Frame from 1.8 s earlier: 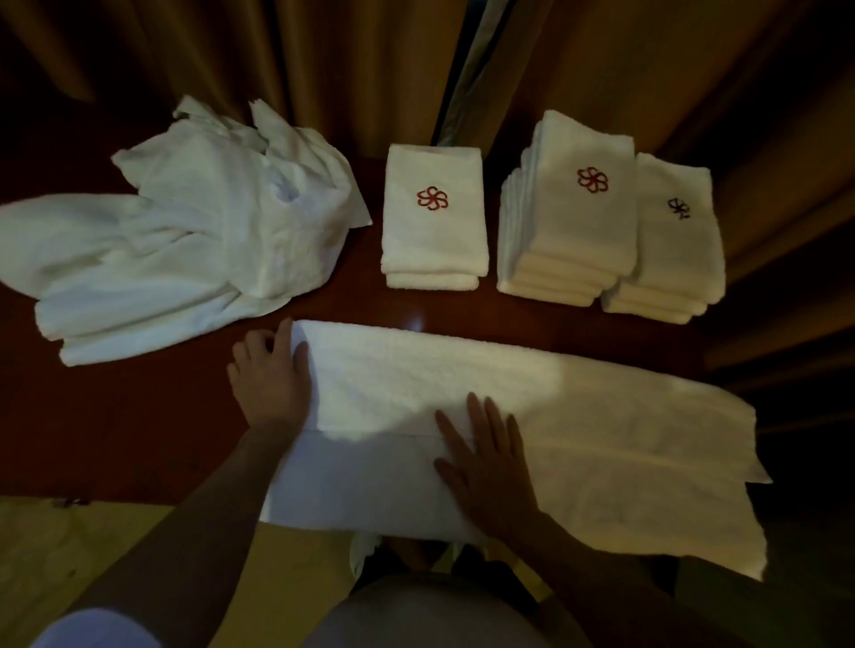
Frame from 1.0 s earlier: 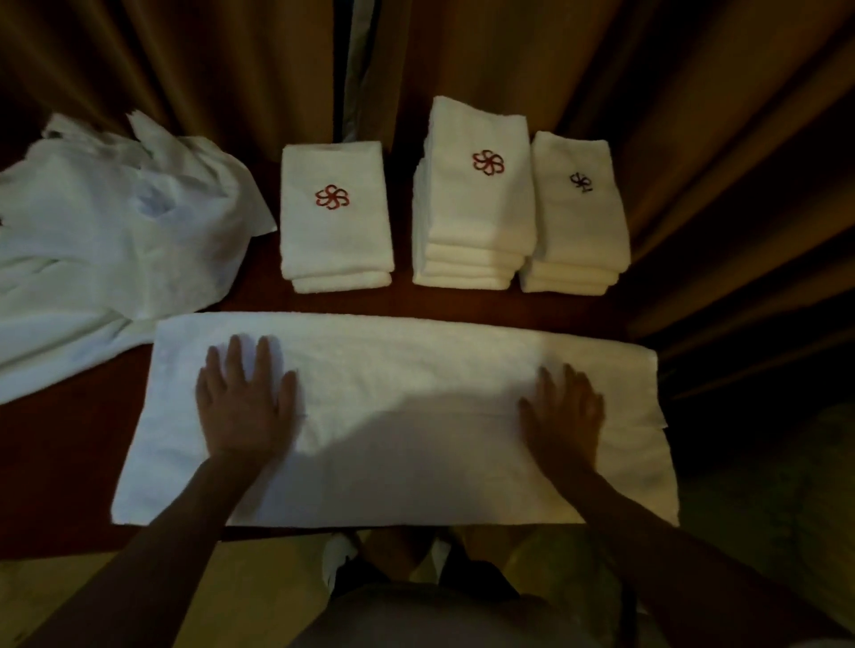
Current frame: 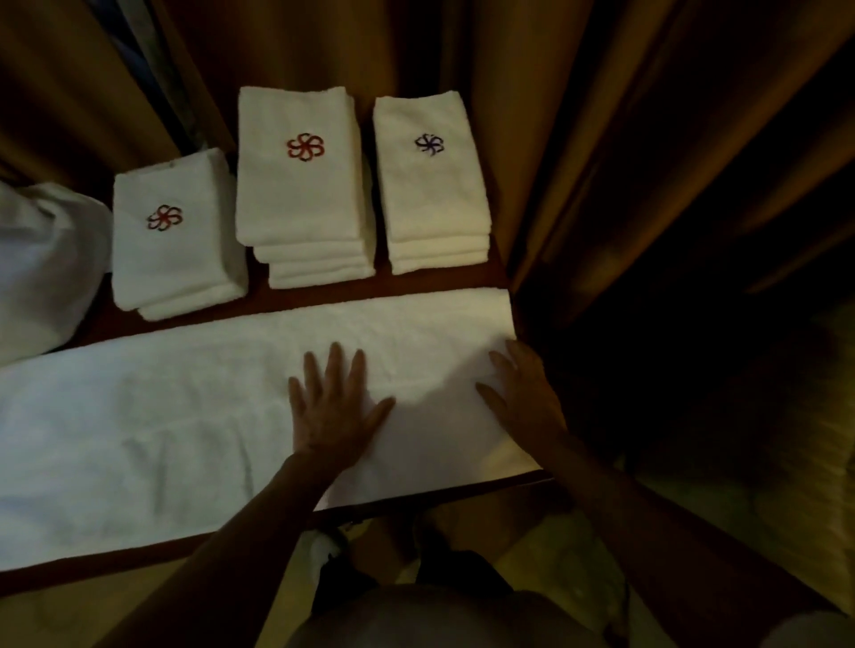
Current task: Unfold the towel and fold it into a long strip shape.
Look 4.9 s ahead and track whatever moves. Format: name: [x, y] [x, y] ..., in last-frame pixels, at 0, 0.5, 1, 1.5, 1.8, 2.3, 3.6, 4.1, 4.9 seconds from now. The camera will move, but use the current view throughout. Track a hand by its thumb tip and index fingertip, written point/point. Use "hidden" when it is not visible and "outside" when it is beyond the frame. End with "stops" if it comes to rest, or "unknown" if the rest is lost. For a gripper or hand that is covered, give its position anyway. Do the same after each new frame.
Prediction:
white hand towel: [254, 417] [267, 414] [281, 415] [292, 416] [299, 416] [277, 420] [277, 426] [281, 426] [289, 424]
left hand: [392, 397]/[355, 349] [391, 397]/[354, 348] [392, 396]/[356, 348] [364, 408]/[352, 367] [238, 414]/[222, 380] [103, 392]/[79, 369] [40, 371]/[47, 372] [40, 364]/[44, 371] [72, 391]/[61, 370]
right hand: [481, 384]/[495, 364] [461, 334]/[480, 303] [408, 352]/[415, 310] [356, 367]/[364, 332] [351, 376]/[360, 345] [237, 384]/[256, 347] [242, 403]/[282, 360] [260, 396]/[292, 357] [139, 393]/[155, 368]

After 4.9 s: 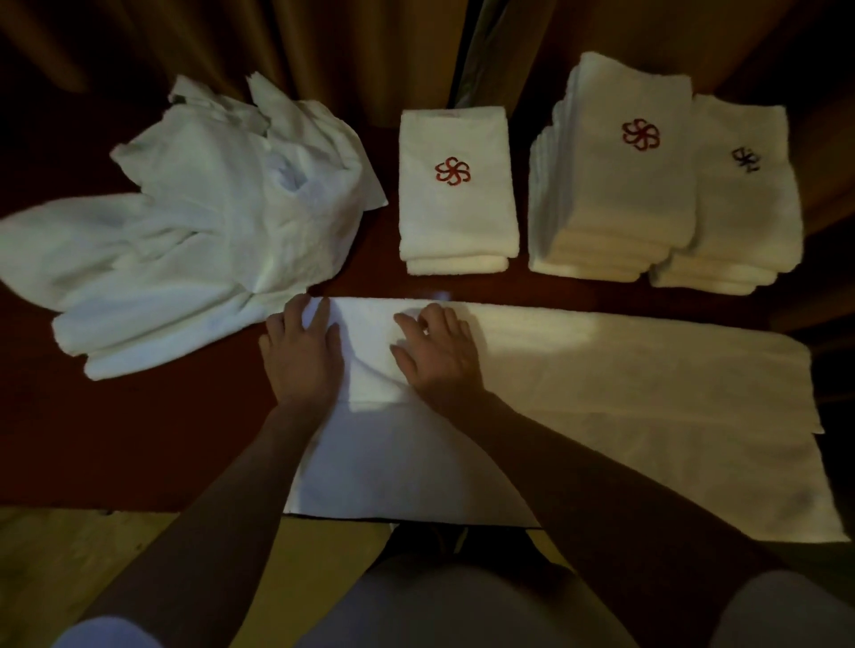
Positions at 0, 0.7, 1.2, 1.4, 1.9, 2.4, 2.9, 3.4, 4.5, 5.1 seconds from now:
white hand towel: [554, 418] [547, 414] [545, 413] [545, 413] [526, 415] [532, 413] [562, 412] [552, 411] stops
left hand: [331, 327]/[318, 303] [312, 312]/[295, 298] [380, 352]/[371, 317] [379, 354]/[368, 320] [448, 347]/[432, 306] [581, 361]/[546, 316] [591, 399]/[586, 381] [559, 413]/[578, 388] [705, 403]/[685, 351] [689, 365]/[667, 323]
right hand: [399, 346]/[409, 324] [412, 329]/[418, 300] [404, 364]/[414, 329] [451, 353]/[468, 321] [540, 371]/[564, 337] [623, 412]/[627, 376] [699, 400]/[685, 391] [748, 426]/[761, 411] [741, 363]/[743, 337] [705, 364]/[707, 335]

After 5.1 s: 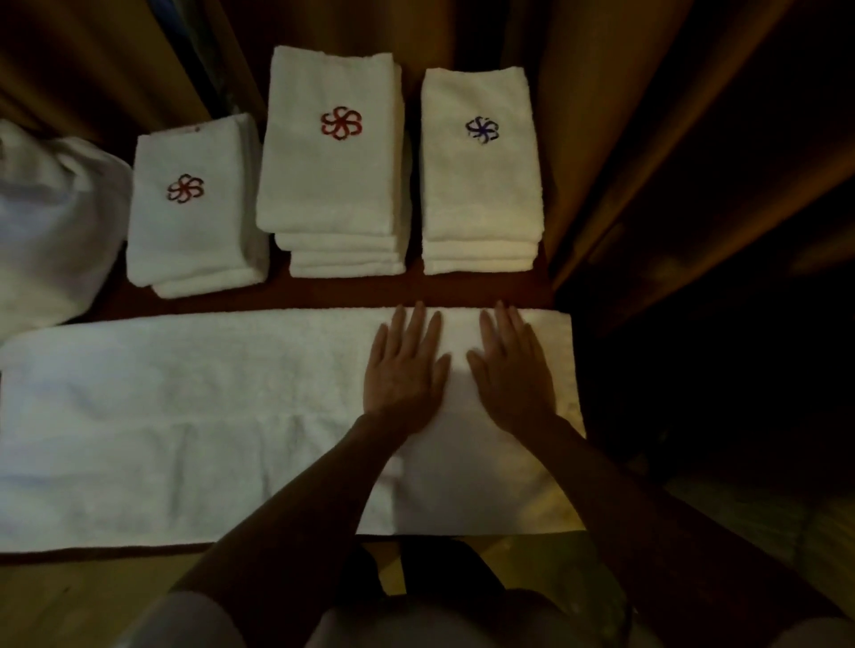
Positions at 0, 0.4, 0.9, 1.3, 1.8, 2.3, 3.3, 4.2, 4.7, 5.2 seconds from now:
white hand towel: [294, 425] [302, 424] [302, 423] [282, 425] [283, 447] [294, 427] [259, 406] [267, 404] [281, 388] [278, 386]
left hand: [449, 354]/[436, 311] [289, 357]/[275, 319] [192, 359]/[181, 326] [116, 360]/[101, 343] [244, 554]/[259, 494] [80, 549]/[87, 522] [287, 429]/[289, 402] [420, 392]/[412, 368] [410, 336]/[398, 332] [425, 333]/[404, 330]
right hand: [475, 350]/[490, 317] [480, 351]/[492, 317] [309, 369]/[319, 333] [310, 416]/[347, 378] [396, 530]/[393, 501] [408, 450]/[413, 459] [399, 427]/[415, 440] [537, 353]/[535, 343] [539, 335]/[551, 339] [542, 330]/[564, 343]

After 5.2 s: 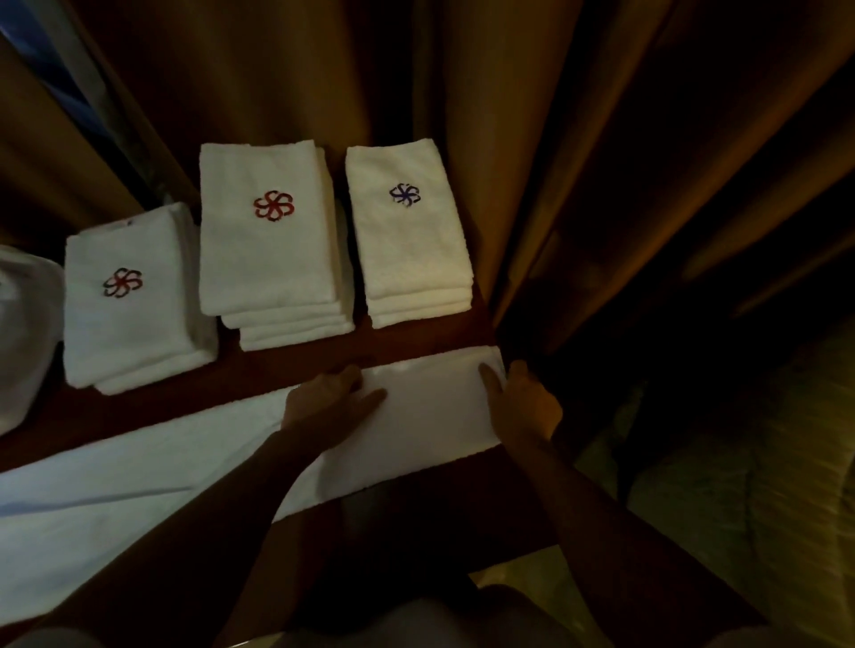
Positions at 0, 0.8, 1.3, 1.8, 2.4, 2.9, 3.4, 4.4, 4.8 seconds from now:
white hand towel: [240, 465] [224, 468] [244, 460] [264, 454] [265, 450] [285, 455] [296, 464] [279, 470] [277, 468]
left hand: [380, 385]/[360, 385] [332, 401]/[324, 408] [334, 382]/[316, 387] [298, 411]/[284, 416] [232, 415]/[211, 417] [232, 430]/[212, 423] [176, 468]/[168, 465] [49, 483]/[34, 495] [37, 475]/[12, 497]
right hand: [487, 364]/[510, 371] [418, 386]/[422, 365] [368, 376]/[375, 369] [305, 409]/[324, 396] [310, 394]/[315, 389] [259, 420]/[264, 407] [240, 452]/[247, 429] [209, 438]/[229, 433] [250, 431]/[278, 417]

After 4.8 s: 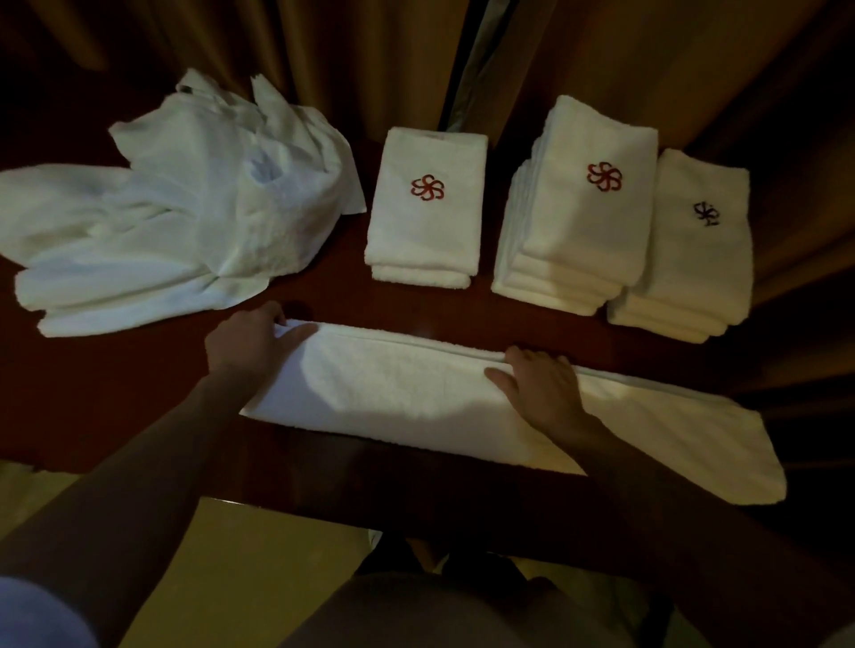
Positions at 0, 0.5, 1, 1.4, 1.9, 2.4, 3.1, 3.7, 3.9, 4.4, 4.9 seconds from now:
white hand towel: [508, 408] [499, 409] [480, 409] [459, 408] [469, 410] [472, 412] [450, 411] [474, 408] [477, 409] [508, 409] [497, 407]
left hand: [313, 321]/[284, 329] [488, 380]/[485, 354] [475, 376]/[459, 366] [606, 395]/[575, 381] [601, 389]/[580, 374] [602, 379]/[578, 371] [511, 365]/[494, 356] [430, 357]/[413, 353] [428, 355]/[406, 353] [358, 352]/[335, 362] [277, 332]/[248, 337]
right hand: [490, 364]/[505, 363] [501, 369]/[512, 362] [634, 396]/[643, 397] [608, 390]/[611, 378] [664, 383]/[666, 388] [654, 383]/[664, 368] [573, 381]/[570, 364] [533, 380]/[531, 364] [451, 384]/[457, 368] [452, 386]/[452, 360] [399, 407]/[405, 383]

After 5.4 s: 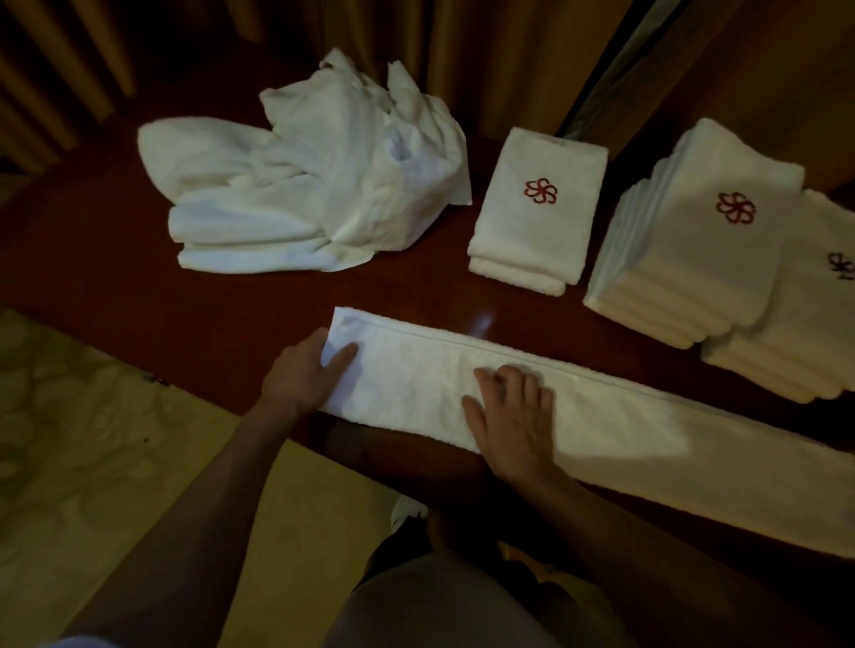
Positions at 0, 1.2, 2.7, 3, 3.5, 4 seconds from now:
white hand towel: [588, 428] [643, 430] [684, 448] [698, 455] [685, 453] [687, 457]
left hand: [356, 342]/[340, 348] [489, 284]/[521, 307] [516, 441]/[535, 374] [527, 442]/[539, 372] [562, 347]/[554, 332] [558, 349]/[532, 312]
right hand: [470, 400]/[486, 377] [535, 319]/[506, 301] [664, 431]/[693, 391] [665, 434]/[708, 398] [657, 434]/[693, 402] [644, 438]/[679, 397]

